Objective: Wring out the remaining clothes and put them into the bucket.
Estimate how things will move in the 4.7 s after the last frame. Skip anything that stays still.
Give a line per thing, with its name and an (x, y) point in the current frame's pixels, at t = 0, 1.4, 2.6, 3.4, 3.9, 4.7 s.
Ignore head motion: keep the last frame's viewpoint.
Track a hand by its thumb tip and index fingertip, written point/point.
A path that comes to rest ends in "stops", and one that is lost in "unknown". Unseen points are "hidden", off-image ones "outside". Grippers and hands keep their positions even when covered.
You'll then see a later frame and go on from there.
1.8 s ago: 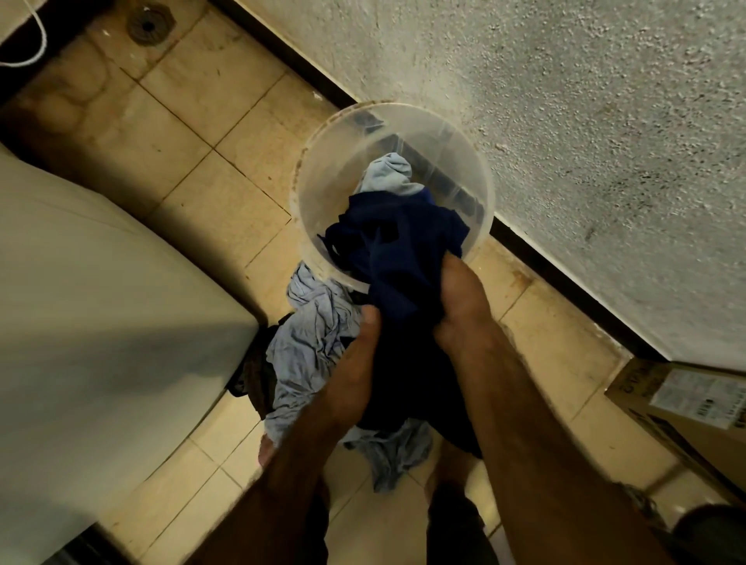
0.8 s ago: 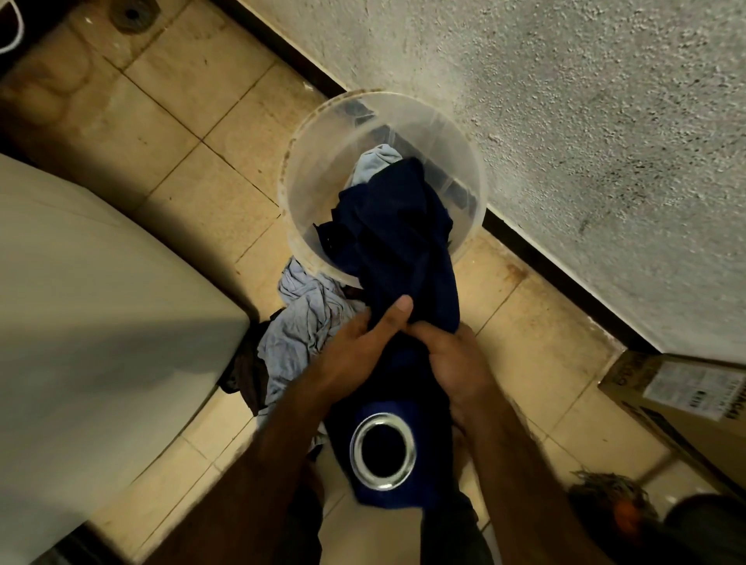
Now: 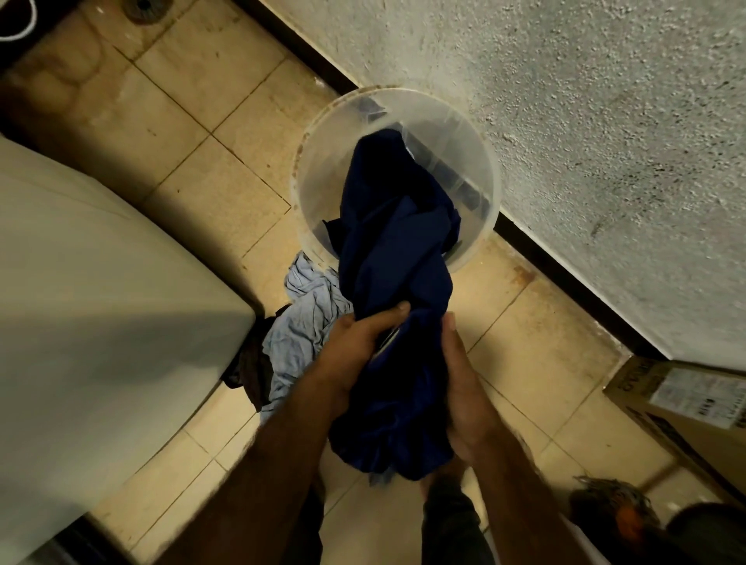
navy blue curtain with eyelets: (396, 301) (401, 191) (386, 205) stops
large grey cloth: (305, 326) (305, 326) (305, 326) (305, 326) (295, 370) (299, 393)
left hand: (409, 309)/(412, 313) (380, 242)/(366, 219) (372, 263)/(366, 274) (323, 377)/(308, 350) (322, 366)/(324, 370) (326, 284)/(345, 288)
right hand: (434, 318)/(395, 322) (413, 223)/(445, 198) (382, 242)/(385, 220) (345, 361)/(348, 362) (357, 373)/(360, 372) (331, 367)/(336, 354)

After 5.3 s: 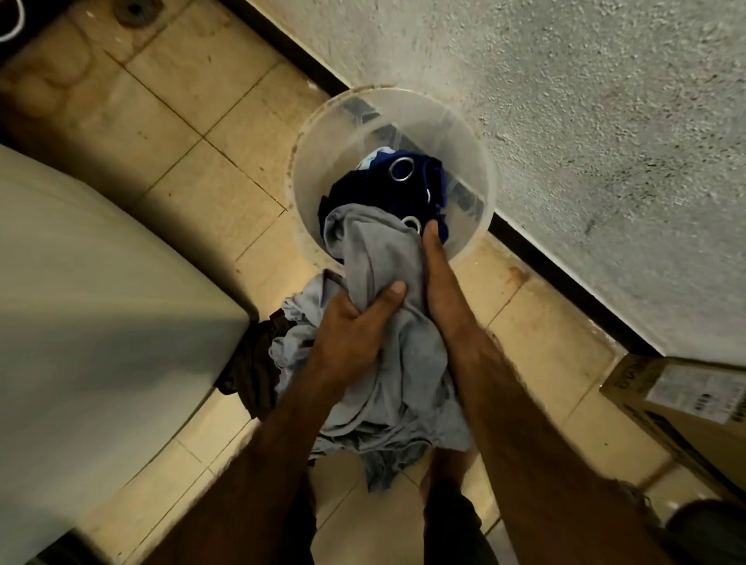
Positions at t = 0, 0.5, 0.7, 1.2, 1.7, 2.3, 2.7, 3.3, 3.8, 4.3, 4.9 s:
large grey cloth: (385, 338) (386, 334) (400, 331) (397, 305) (401, 299) (393, 291) (397, 294) (402, 311) (408, 301) (411, 286) (408, 268)
left hand: (400, 279)/(403, 270) (394, 217)/(413, 250) (384, 286)/(414, 289) (406, 240)/(396, 241) (376, 266)/(409, 282) (398, 239)/(395, 252) (380, 253)/(406, 272) (401, 282)/(407, 287) (414, 251)/(401, 254) (425, 290)/(425, 287) (405, 233)/(398, 248)
right hand: (424, 237)/(399, 236) (403, 279)/(404, 268) (392, 234)/(399, 245) (423, 258)/(395, 260) (407, 252)/(406, 251) (400, 282)/(372, 287) (384, 283)/(391, 275) (403, 265)/(403, 277) (397, 289)/(388, 290) (418, 243)/(412, 260) (388, 304)/(366, 307)

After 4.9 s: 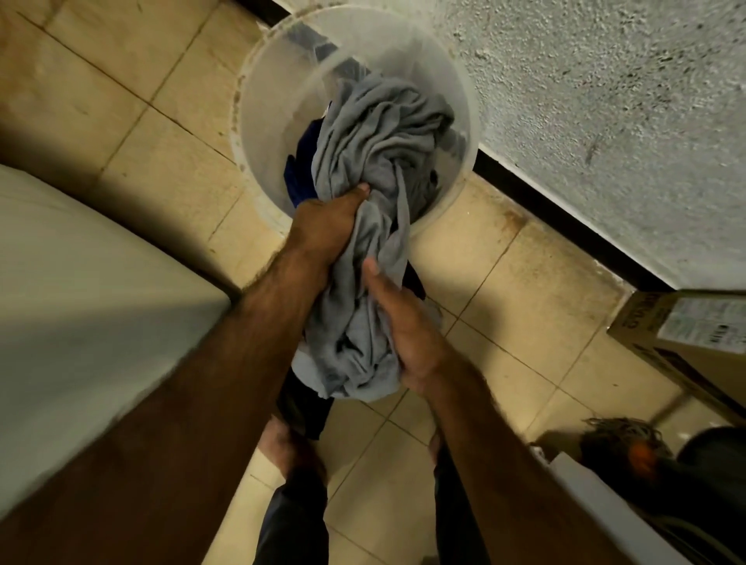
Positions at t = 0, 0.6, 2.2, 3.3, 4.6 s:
large grey cloth: (371, 221) (369, 206) (354, 205) (360, 166) (351, 149)
left hand: (371, 182)/(367, 201) (373, 249)/(397, 259) (364, 216)/(364, 241) (357, 218)/(367, 227) (347, 208)/(332, 181)
right hand: (357, 268)/(335, 275) (364, 194)/(362, 200) (347, 236)/(354, 261) (374, 225)/(420, 195) (363, 186)/(381, 191)

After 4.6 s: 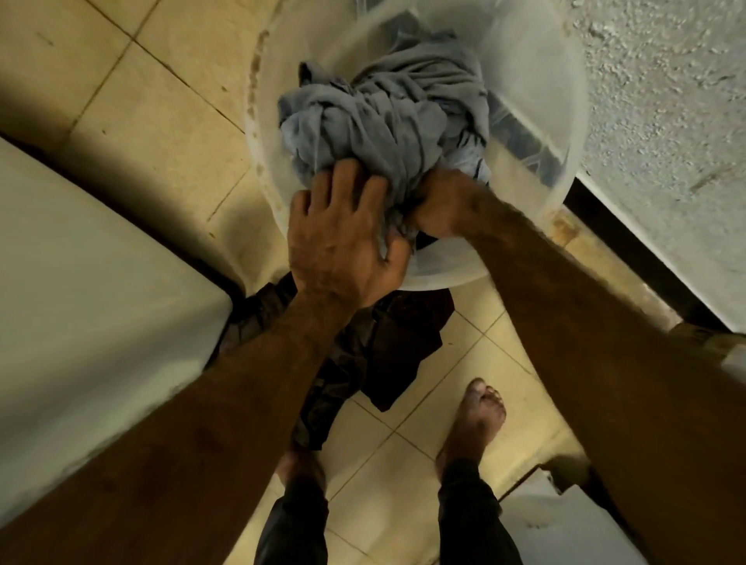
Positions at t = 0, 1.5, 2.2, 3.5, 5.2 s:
dark brown curtain: (367, 344) (367, 344) (367, 344) (334, 385) (359, 468)
left hand: (392, 233)/(374, 191) (388, 229)/(368, 240) (391, 332)/(363, 295) (378, 453)/(396, 463) (317, 459)/(327, 450)
right hand: (409, 195)/(428, 199) (399, 175)/(405, 169) (384, 318)/(387, 317) (370, 399)/(388, 374) (431, 465)/(418, 483)

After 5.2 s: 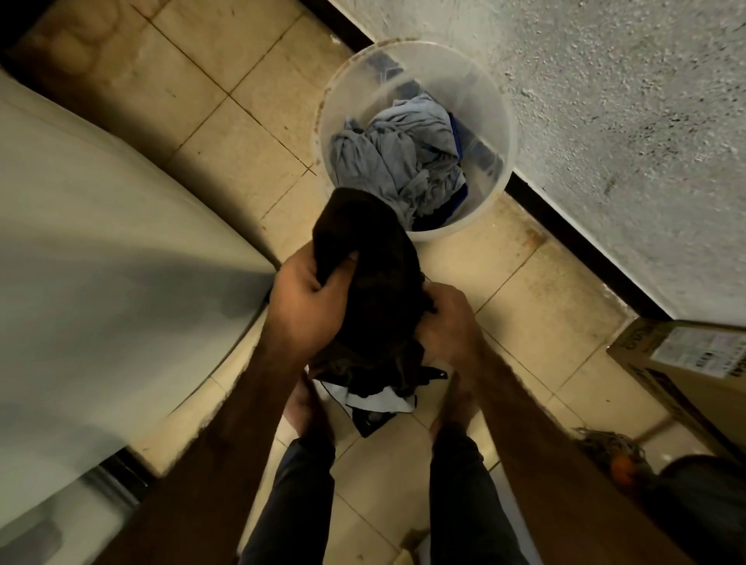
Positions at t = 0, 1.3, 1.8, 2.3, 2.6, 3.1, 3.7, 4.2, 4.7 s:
dark brown curtain: (371, 297) (421, 255) (418, 270) (426, 246) (438, 240) (444, 233) (431, 260) (437, 222) (432, 217)
left hand: (355, 251)/(360, 244) (399, 268)/(412, 278) (403, 269)/(415, 294) (388, 201)/(402, 202) (418, 169)/(430, 182) (423, 242)/(434, 236) (408, 169)/(425, 186) (438, 218)/(445, 218) (434, 170)/(438, 182)
right hand: (411, 313)/(403, 320) (426, 260)/(423, 235) (441, 219)/(442, 209) (411, 296)/(453, 214) (438, 231)/(437, 228) (469, 135)/(456, 141) (438, 225)/(434, 210) (447, 131)/(438, 139) (427, 230)/(432, 217)

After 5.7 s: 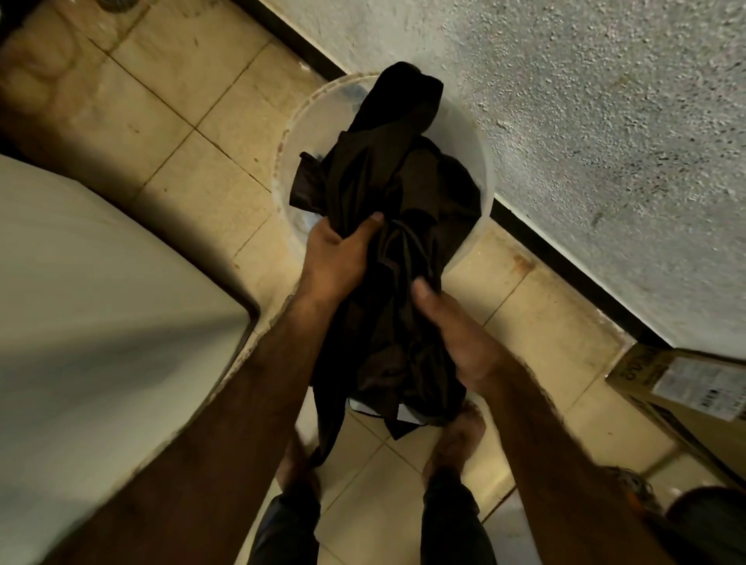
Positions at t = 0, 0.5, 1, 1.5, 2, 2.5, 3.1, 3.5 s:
dark brown curtain: (390, 250) (386, 253) (391, 242) (390, 245) (381, 264) (385, 286) stops
right hand: (398, 290)/(381, 282) (394, 230)/(385, 223) (404, 270)/(375, 282) (375, 303)/(368, 296) unknown

